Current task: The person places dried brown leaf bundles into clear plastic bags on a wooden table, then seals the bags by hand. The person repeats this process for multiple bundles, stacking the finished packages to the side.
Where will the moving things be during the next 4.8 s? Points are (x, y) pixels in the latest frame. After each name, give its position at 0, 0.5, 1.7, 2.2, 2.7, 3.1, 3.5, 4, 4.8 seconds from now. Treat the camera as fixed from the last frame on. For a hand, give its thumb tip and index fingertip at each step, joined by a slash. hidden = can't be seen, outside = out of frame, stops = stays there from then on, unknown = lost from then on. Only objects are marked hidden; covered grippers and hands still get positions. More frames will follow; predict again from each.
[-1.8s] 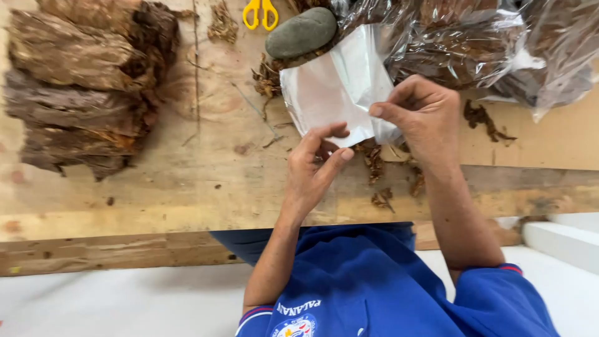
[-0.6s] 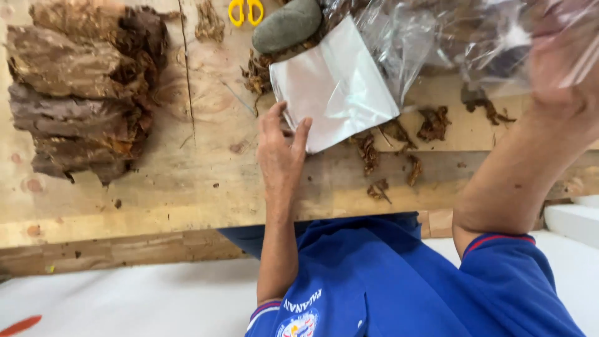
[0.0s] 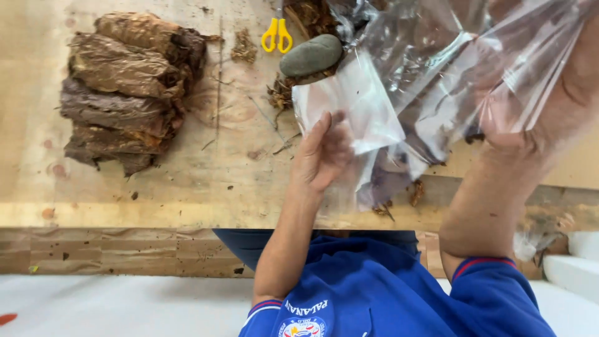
clear plastic bag: (449, 98) (301, 138) (287, 156) (292, 156) (288, 147) (272, 123) (304, 117) (318, 164) (367, 149)
left hand: (328, 116)/(340, 116) (213, 127)/(218, 132) (204, 128)/(204, 132) (211, 127)/(211, 132) (211, 121)/(211, 124) (342, 179)/(331, 162) (321, 183)/(312, 174) (278, 158)/(287, 157) (119, 88)/(149, 47)
right hand: (569, 46)/(533, 29) (385, 118)/(384, 117) (367, 140)/(376, 140) (379, 121)/(366, 147) (367, 137)/(373, 144) (337, 161)/(349, 165) (326, 181)/(329, 176) (358, 140)/(357, 158) (397, 162)/(404, 139)

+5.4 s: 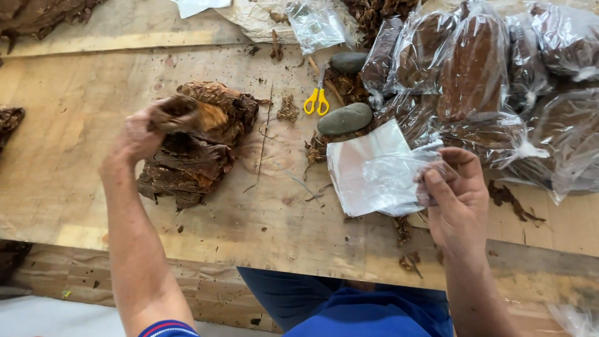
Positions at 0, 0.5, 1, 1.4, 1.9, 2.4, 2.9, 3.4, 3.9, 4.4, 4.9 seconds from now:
clear plastic bag: (404, 178) (414, 142) (404, 151) (380, 151) (348, 184) (359, 148) (333, 164) (322, 138) (301, 158) (291, 169) (294, 159)
dried brown leaf bundle: (187, 116) (211, 131) (310, 170) (310, 177) (303, 203) (264, 209) (320, 226) (312, 220) (320, 208) (309, 223) (302, 211)
left hand: (166, 127)/(176, 104) (209, 146)/(202, 132) (306, 178)/(316, 158) (311, 200)/(312, 186) (313, 234)/(323, 192) (280, 219)/(268, 180) (327, 249)/(320, 166) (335, 212)/(313, 170) (324, 205)/(294, 178) (317, 220)/(302, 187) (305, 203)/(277, 180)
right hand: (431, 174)/(444, 155) (407, 148)/(419, 134) (335, 177)/(336, 152) (340, 175)/(334, 157) (327, 199)/(316, 181) (360, 160)/(352, 108) (351, 186)/(319, 162) (331, 177)/(316, 176) (307, 210)/(290, 211) (322, 186)/(322, 179) (330, 225)/(332, 219)

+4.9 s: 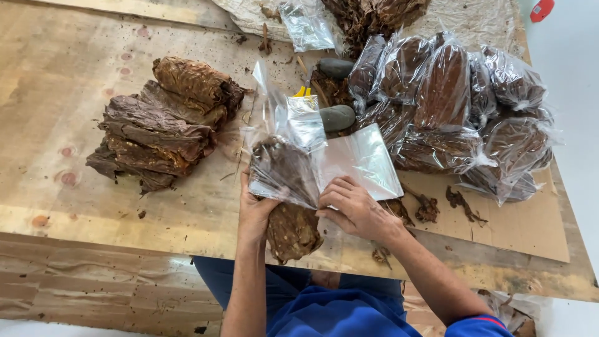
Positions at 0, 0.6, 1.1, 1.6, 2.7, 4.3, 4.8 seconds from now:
clear plastic bag: (284, 145) (289, 147) (294, 151) (301, 159) (281, 152) (273, 164) (250, 164)
dried brown leaf bundle: (285, 198) (299, 195) (309, 194) (302, 185) (272, 172) (274, 167) (250, 174)
left hand: (290, 191)/(262, 166) (295, 183)/(275, 170) (285, 196)/(282, 191) (283, 215)/(286, 211) (259, 208)/(255, 192) (273, 203)/(240, 184) (249, 210)/(243, 200)
right hand: (316, 212)/(318, 207) (302, 197)/(294, 185) (312, 185)/(308, 187) (316, 181)/(310, 174) (312, 193)/(314, 194) (283, 248)/(281, 242) (297, 215)/(300, 203)

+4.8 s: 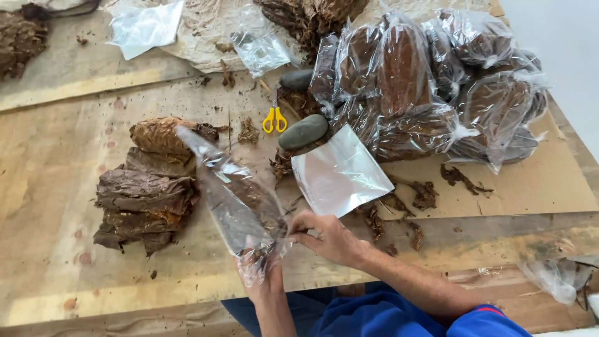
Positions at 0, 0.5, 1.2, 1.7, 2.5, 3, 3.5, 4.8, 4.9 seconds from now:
clear plastic bag: (239, 201) (249, 218) (264, 214) (286, 215) (298, 234) (305, 238) (284, 247) (269, 212) (272, 215)
dried brown leaf bundle: (245, 208) (246, 208) (268, 209) (287, 222) (296, 234) (305, 243) (285, 256) (269, 212) (272, 215)
left hand: (252, 243)/(245, 234) (235, 254)/(235, 238) (240, 248)/(232, 233) (285, 246)/(254, 197) (314, 233)/(297, 204) (304, 228)/(303, 216) (280, 191)/(279, 183) (292, 216)/(261, 187) (298, 216)/(268, 188)
right hand: (291, 240)/(291, 228) (298, 296)/(294, 286) (264, 230)/(251, 219) (297, 144)/(271, 165) (316, 232)/(281, 205) (327, 258)/(281, 185) (283, 241)/(276, 235) (295, 166)/(282, 183) (293, 163)/(280, 181)

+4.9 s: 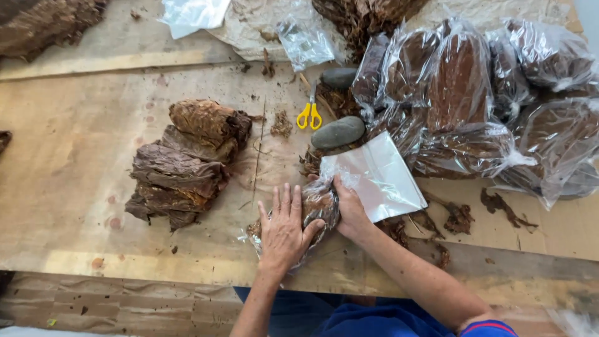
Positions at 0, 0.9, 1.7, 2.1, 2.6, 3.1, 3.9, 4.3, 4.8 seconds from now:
clear plastic bag: (299, 215) (310, 225) (350, 291) (334, 283) (343, 301) (342, 311) (294, 221) outside (329, 281)
dried brown leaf bundle: (299, 215) (310, 230) (348, 299) (340, 294) (348, 311) (355, 324) outside outside (331, 286)
left hand: (326, 220)/(298, 186) (327, 237)/(314, 196) (351, 267)/(355, 255) (284, 299)/(283, 288) (340, 321)/(331, 253) (304, 289)/(312, 284) (270, 246)/(277, 242) (329, 279)/(329, 270) (308, 249)/(316, 250)
right hand: (329, 165)/(313, 182) (324, 213)/(296, 182) (313, 288)/(315, 286) (301, 271)/(309, 283) (304, 287)/(318, 289) (301, 315)/(323, 300) (297, 216)/(297, 209) (366, 312)/(347, 326) (326, 256)/(319, 261)

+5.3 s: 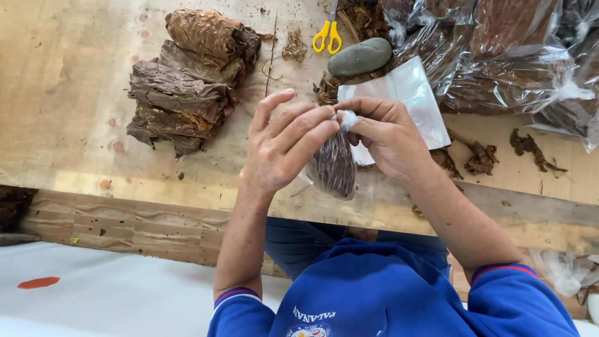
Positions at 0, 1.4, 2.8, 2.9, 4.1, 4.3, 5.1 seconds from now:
clear plastic bag: (332, 161) (315, 136) (321, 137) (318, 136) (355, 133) (522, 21) (585, 63)
dried brown leaf bundle: (332, 166) (315, 138) (319, 137) (316, 135) (354, 135) (522, 21) (585, 63)
left hand: (323, 126)/(335, 123) (361, 159)/(363, 149) (330, 153)/(323, 148) (327, 152)/(321, 148) (278, 172)/(256, 159) (286, 171)/(281, 162) (308, 183)/(306, 177)
right hand: (340, 119)/(334, 112) (373, 145)/(373, 140) (330, 151)/(322, 147) (330, 153)/(326, 137) (414, 107)/(406, 109) outside/(597, 51) (419, 141)/(451, 112)

